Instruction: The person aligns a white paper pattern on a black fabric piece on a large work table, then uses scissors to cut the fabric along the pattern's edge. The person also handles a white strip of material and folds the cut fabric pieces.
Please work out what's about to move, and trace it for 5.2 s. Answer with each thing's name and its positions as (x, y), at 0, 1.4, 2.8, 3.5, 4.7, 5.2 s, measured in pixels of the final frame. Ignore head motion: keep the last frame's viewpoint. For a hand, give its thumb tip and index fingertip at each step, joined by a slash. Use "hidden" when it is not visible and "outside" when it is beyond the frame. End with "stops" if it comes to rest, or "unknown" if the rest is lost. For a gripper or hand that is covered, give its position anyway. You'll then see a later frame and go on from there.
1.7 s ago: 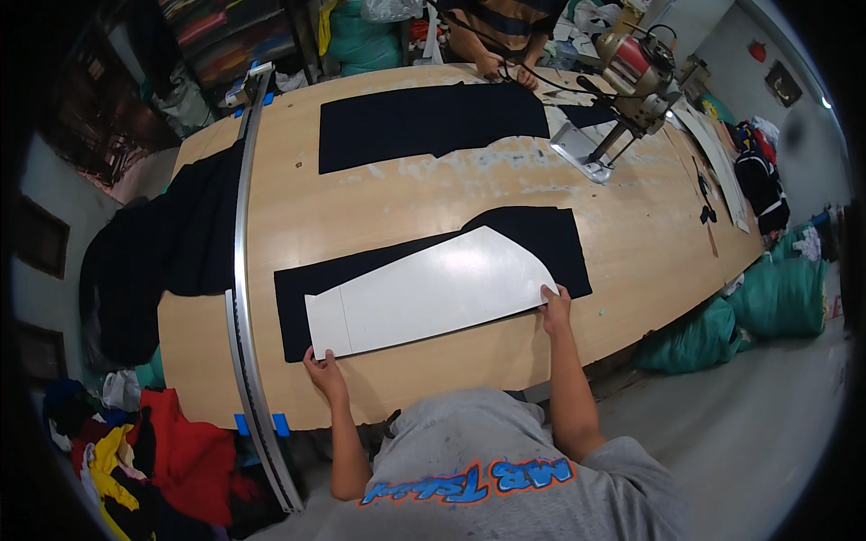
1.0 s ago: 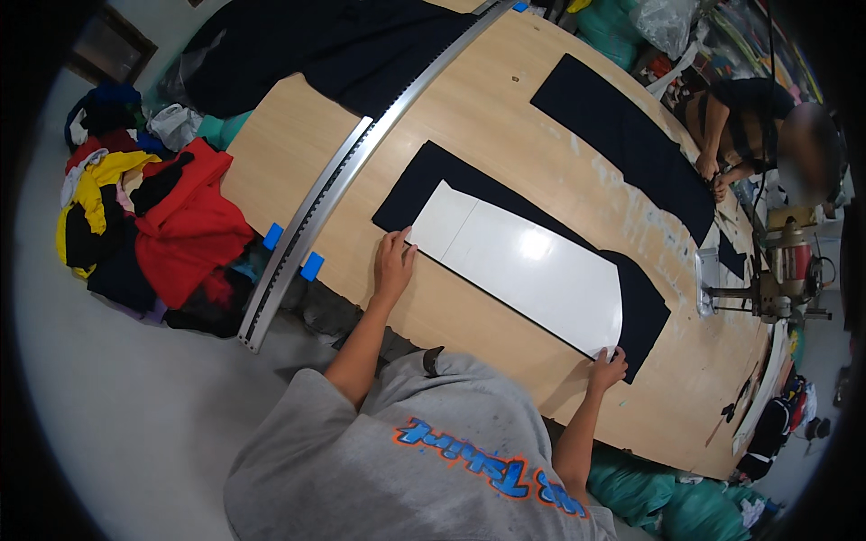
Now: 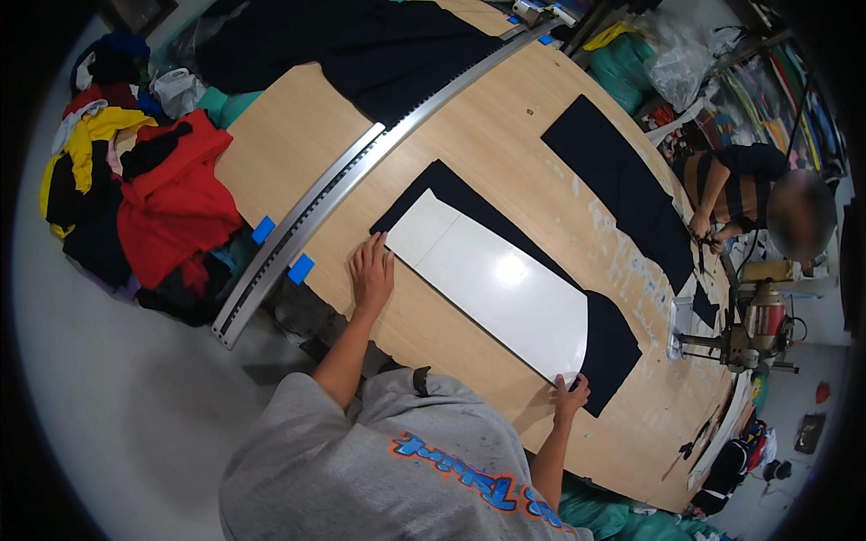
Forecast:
left hand: (391, 255)/(383, 235) (389, 253)/(380, 234) (390, 252)/(380, 232) (392, 253)/(376, 229) (374, 251)/(362, 231) (387, 289)/(380, 266)
right hand: (558, 378)/(581, 375) (556, 378)/(580, 374) (554, 380)/(578, 371) (548, 383)/(574, 370) (509, 407)/(533, 397) (551, 435)/(570, 429)

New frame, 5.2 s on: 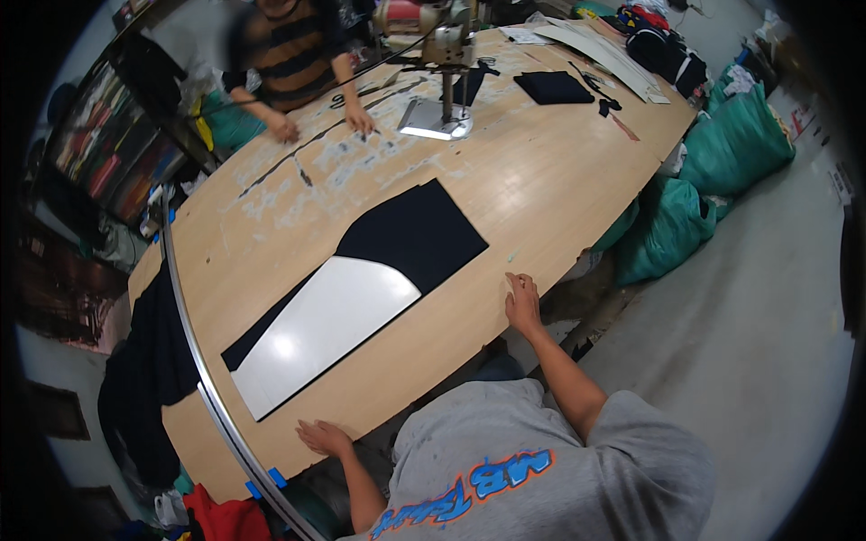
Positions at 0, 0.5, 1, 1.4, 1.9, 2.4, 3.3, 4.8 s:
narrow black fabric scrap: (604, 97) (604, 97) (604, 97) (604, 97) (604, 97) (603, 105) (456, 121) (590, 174)
wide black fabric scrap: (470, 84) (470, 84) (470, 84) (470, 84) (470, 84) (470, 84) (459, 95) (595, 176)
left hand: (316, 421)/(297, 421) (410, 366)/(384, 362) (490, 308)/(484, 298) (551, 243)/(552, 237) (544, 166)/(528, 164) (549, 167)/(532, 166) (552, 172)/(535, 173) (531, 175)/(524, 166)
right hand: (508, 298)/(506, 275) (520, 283)/(515, 265) (611, 366)/(609, 367) (620, 336)/(615, 336) (636, 140)/(633, 135) (608, 122)/(612, 119) (455, 102)/(446, 92) (603, 179)/(597, 163)

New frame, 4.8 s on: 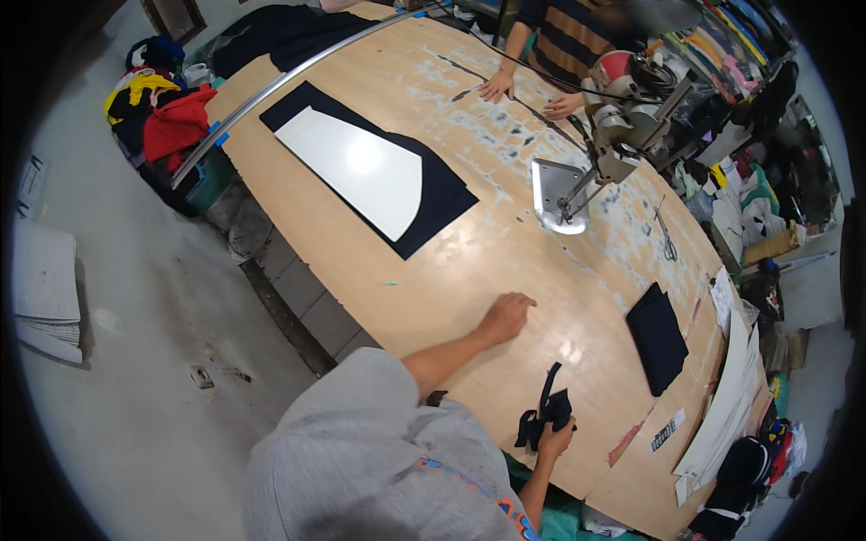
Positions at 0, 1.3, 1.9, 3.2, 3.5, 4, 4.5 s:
narrow black fabric scrap: (545, 399) (534, 482) outside hidden hidden hidden hidden
wide black fabric scrap: (553, 414) (536, 482) outside hidden hidden hidden hidden
small teal tailor's chalk: (391, 283) (455, 369) (532, 436) (556, 488) (538, 467) (567, 447) hidden
left hand: (521, 314)/(529, 304) (458, 358)/(458, 352) (527, 422)/(525, 415) (548, 476)/(546, 468) (534, 459)/(531, 453) (522, 423)/(514, 425) (571, 438)/(564, 435)
right hand: (549, 423)/(571, 413) (545, 488)/(549, 479) outside (540, 486)/(552, 477) (523, 468)/(534, 458) (556, 441)/(559, 440) (581, 447)/(590, 440)

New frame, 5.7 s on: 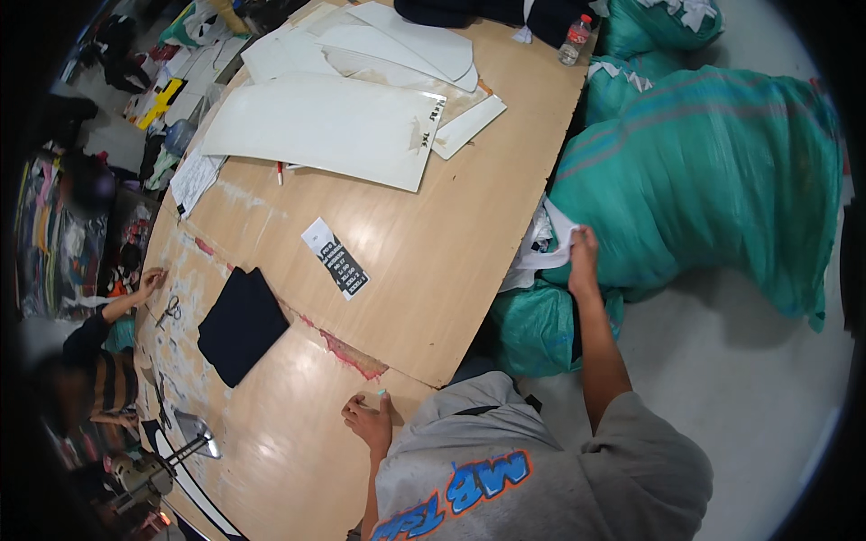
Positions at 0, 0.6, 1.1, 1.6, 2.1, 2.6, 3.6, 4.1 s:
white fabric strip: (552, 237) (398, 374) (359, 395) (301, 384) (302, 370) (281, 390) (295, 377) (327, 350)
silver scissors: (168, 312) (168, 312) (168, 312) (168, 312) (168, 312) (168, 312) (320, 353) (450, 340)
left hand: (386, 398)/(360, 400) (374, 371)/(388, 343) (331, 413)/(337, 414) (245, 449)/(253, 450) (309, 398)/(290, 396) (298, 399)/(285, 397) (292, 400)/(279, 398) (289, 396)/(274, 394)
right hand: (572, 232)/(570, 231) (433, 338)/(430, 329) (435, 290)/(426, 272) (427, 241)/(417, 228) (381, 286)/(371, 281) (212, 297)/(215, 296) (348, 374)/(347, 352) (452, 349)/(462, 350)

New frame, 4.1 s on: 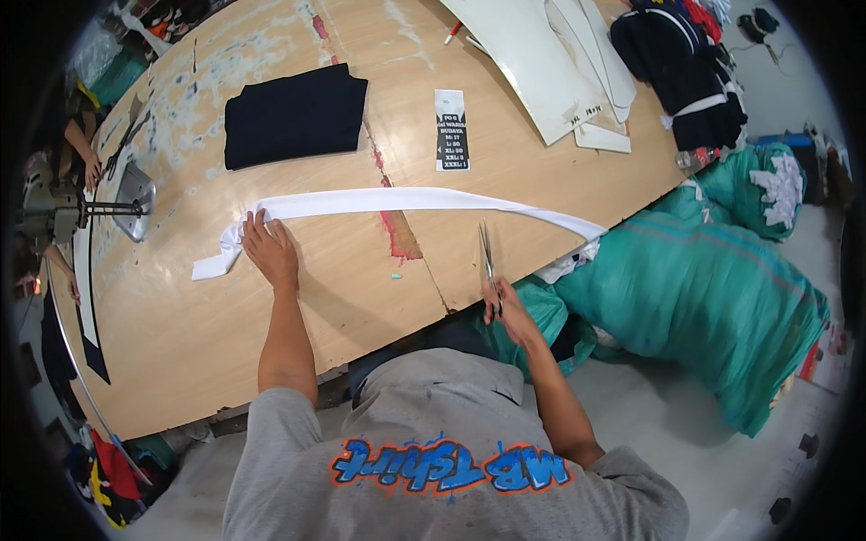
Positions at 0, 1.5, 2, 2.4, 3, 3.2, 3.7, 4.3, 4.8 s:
white fabric strip: (372, 200) (319, 210) (307, 214) (284, 234) (256, 223) stops
silver scissors: (490, 273) (498, 189) (503, 199) stops
folded black fabric stack: (295, 116) (295, 116) (295, 116) (295, 116) (307, 121) (299, 121) (290, 120) (278, 131) (188, 275)
left hand: (277, 221)/(262, 209) (287, 241)/(261, 228) (240, 286)/(222, 271) (197, 319)/(186, 319) (261, 116)/(240, 119) (254, 114)/(240, 121) (241, 125)/(229, 132) (143, 287)/(142, 267) unknown
right hand: (486, 283)/(485, 290) (495, 222)/(501, 211) (445, 216)/(440, 200) (415, 195)/(415, 179) (369, 97)/(379, 84) (359, 93)/(371, 86) (342, 72)/(351, 52) (291, 110)/(297, 85) (223, 265)/(206, 220)

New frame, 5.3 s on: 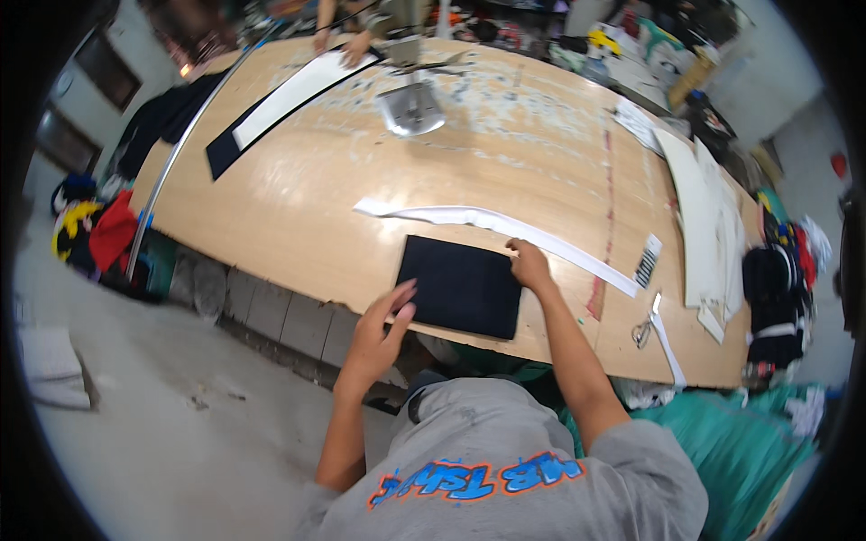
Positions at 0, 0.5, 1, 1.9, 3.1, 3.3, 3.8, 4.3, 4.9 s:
silver scissors: (649, 322) (649, 322) (642, 310) (332, 305) (262, 211) (268, 211) (250, 228) (237, 189) (230, 160)
left hand: (410, 309)/(408, 287) (375, 459)/(372, 465) (376, 365)/(378, 360) (290, 348)/(295, 345) (101, 162)/(114, 130) (95, 167)/(98, 141) (197, 186)/(203, 177) (232, 180)/(230, 166) unknown
right hand: (508, 257)/(509, 248) (603, 332)/(605, 324) (628, 315)/(632, 320) (344, 332)/(361, 323) (271, 232)/(285, 243) (275, 234)/(287, 247) (262, 253)/(267, 261) (243, 208)/(255, 220) (237, 174)/(247, 188)

